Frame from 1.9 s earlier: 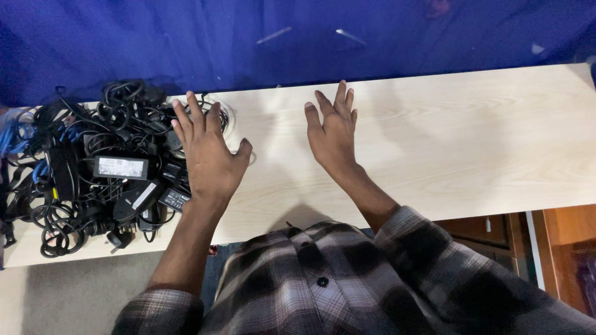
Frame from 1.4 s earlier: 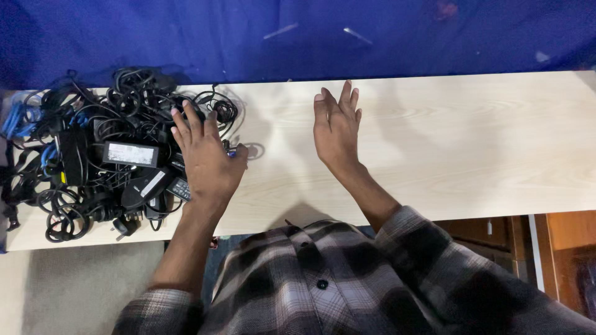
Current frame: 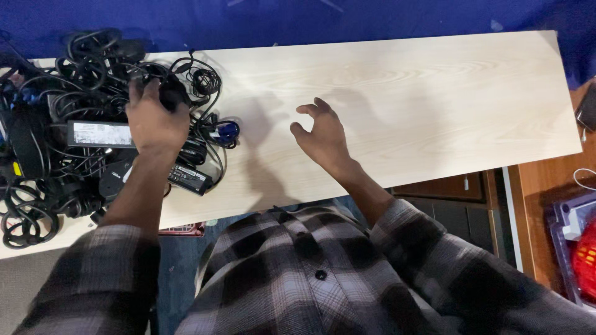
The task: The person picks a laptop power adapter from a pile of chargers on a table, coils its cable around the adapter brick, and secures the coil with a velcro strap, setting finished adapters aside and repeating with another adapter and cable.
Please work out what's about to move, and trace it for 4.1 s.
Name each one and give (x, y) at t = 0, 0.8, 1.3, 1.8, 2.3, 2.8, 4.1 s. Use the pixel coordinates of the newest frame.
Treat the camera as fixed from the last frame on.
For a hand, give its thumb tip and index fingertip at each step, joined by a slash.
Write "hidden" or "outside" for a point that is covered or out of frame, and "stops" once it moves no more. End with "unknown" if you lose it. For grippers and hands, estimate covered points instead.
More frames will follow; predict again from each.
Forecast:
black laptop power adapter with cable: (188, 178) (188, 178) (192, 180) (171, 174) (201, 189) (219, 204) (231, 194)
left hand: (180, 104)/(157, 78) (180, 119)/(156, 90) (163, 93)/(152, 92) (229, 108)/(217, 94) (241, 131)/(231, 121) (239, 131)/(234, 122) (267, 94)/(252, 94)
right hand: (296, 127)/(300, 111) (262, 128)/(259, 113) (243, 108)/(241, 43) (244, 89)/(241, 87) (282, 123)/(287, 122) (366, 59)/(369, 48) (345, 37)/(348, 61)

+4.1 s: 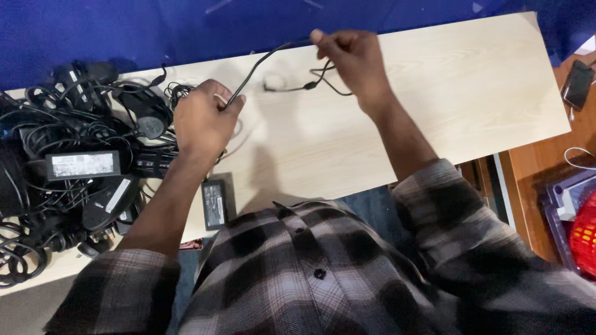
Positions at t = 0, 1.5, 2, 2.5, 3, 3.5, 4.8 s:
black laptop power adapter with cable: (215, 204) (258, 120) (246, 105) (222, 102) (223, 99) (208, 76) (228, 83)
left hand: (243, 99)/(228, 101) (263, 36)/(251, 32) (251, 74)/(217, 3) (186, 36)/(188, 29) (183, 51)/(182, 55) (156, 45)/(177, 89) (189, 53)/(195, 78)
right hand: (314, 37)/(321, 60) (240, 138)/(251, 131) (263, 94)/(266, 85) (230, 78)/(216, 55) (245, 92)/(236, 109) (224, 98)/(228, 125) (224, 113)/(232, 130)

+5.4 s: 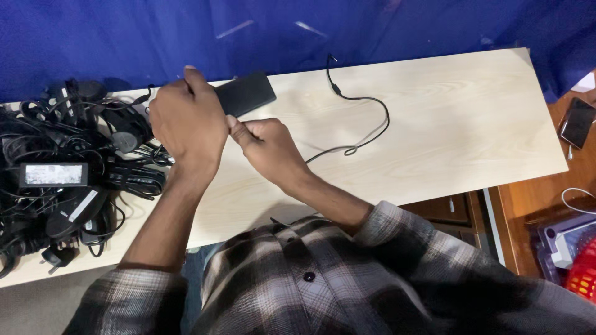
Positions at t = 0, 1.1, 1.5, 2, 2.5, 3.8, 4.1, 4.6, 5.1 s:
black laptop power adapter with cable: (233, 100) (244, 98) (230, 95) (226, 79) (250, 119) (231, 113) (222, 113) (273, 139) (239, 102)
left hand: (192, 70)/(206, 104) (210, 77)/(225, 88) (189, 78)/(211, 95) (180, 51)/(190, 76) (228, 80)/(229, 98) (198, 102)/(216, 125) (192, 98)/(202, 119) (245, 83)/(258, 123) (203, 82)/(220, 94)
right hand: (230, 123)/(249, 155) (257, 110)/(253, 107) (227, 123)/(224, 122) (222, 114)/(237, 133) (229, 87)/(241, 87) (230, 127)/(247, 156) (223, 138)/(237, 152) (264, 105)/(270, 109) (259, 118)/(259, 120)

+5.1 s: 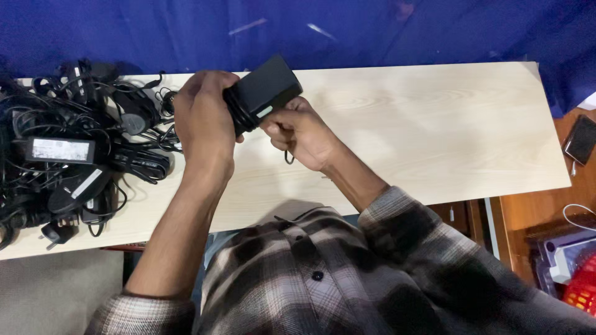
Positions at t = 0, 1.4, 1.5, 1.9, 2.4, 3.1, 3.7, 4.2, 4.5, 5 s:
black laptop power adapter with cable: (252, 97) (272, 140) (271, 126) (243, 82) (247, 87) (239, 85) (234, 96) (266, 143) (275, 118) (238, 80)
left hand: (219, 74)/(234, 87) (276, 111)/(260, 122) (272, 97)/(259, 111) (214, 56)/(231, 69) (235, 54)/(240, 74) (219, 54)/(219, 68) (222, 70)/(207, 82) (264, 102)/(264, 112) (273, 91)/(272, 110) (208, 64)/(223, 90)
right hand: (270, 114)/(270, 116) (270, 110)/(261, 104) (269, 88)/(262, 88) (258, 110)/(267, 118) (243, 111)/(250, 128) (238, 110)/(237, 126) (246, 127)/(261, 137) (266, 126)/(270, 105) (281, 95)/(276, 94) (274, 98)/(268, 93)

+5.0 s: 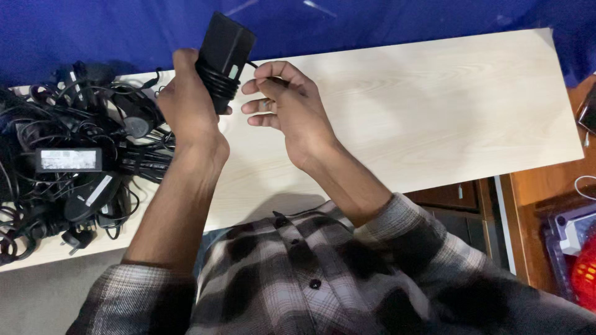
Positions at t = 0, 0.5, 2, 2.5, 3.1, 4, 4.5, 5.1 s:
black laptop power adapter with cable: (223, 63) (248, 48) (246, 85) (262, 72) (254, 92) (235, 100) (237, 84) (253, 112)
left hand: (189, 47)/(208, 76) (224, 29)/(244, 51) (245, 83)/(230, 73) (259, 74)/(243, 53) (257, 85)/(233, 57) (235, 95)/(208, 78) (235, 87)/(210, 49) (258, 95)/(254, 96)
right hand: (263, 82)/(257, 77) (271, 72)/(268, 58) (258, 78)/(263, 59) (280, 78)/(284, 67) (278, 89)/(285, 72) (249, 95)/(250, 85) (255, 88)/(254, 83) (275, 96)/(271, 100)

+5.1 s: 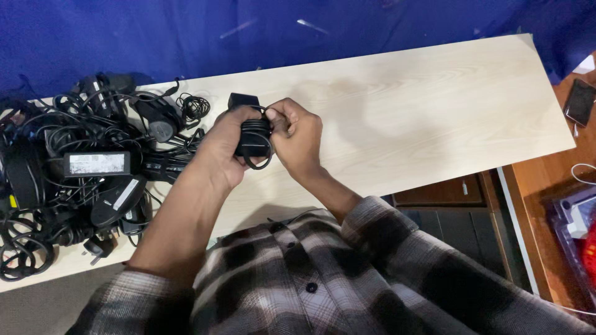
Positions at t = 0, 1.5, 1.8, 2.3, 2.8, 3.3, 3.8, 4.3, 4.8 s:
black laptop power adapter with cable: (250, 126) (233, 121) (235, 120) (222, 118) (236, 128) (265, 130) (270, 141) (284, 137) (422, 103)
left hand: (253, 110)/(251, 110) (239, 105)/(237, 114) (252, 108)/(242, 112) (223, 104)/(225, 109) (251, 120)/(220, 108) (223, 110)/(251, 121) (268, 135)/(273, 143) (279, 127)/(275, 144) (223, 146)/(252, 152)
right hand: (270, 110)/(267, 114) (262, 124)/(268, 142) (266, 122)/(278, 138) (264, 117)/(270, 129) (256, 135)/(247, 151) (259, 130)/(263, 144) (278, 132)/(269, 138) (290, 149)/(290, 130) (435, 94)/(419, 99)

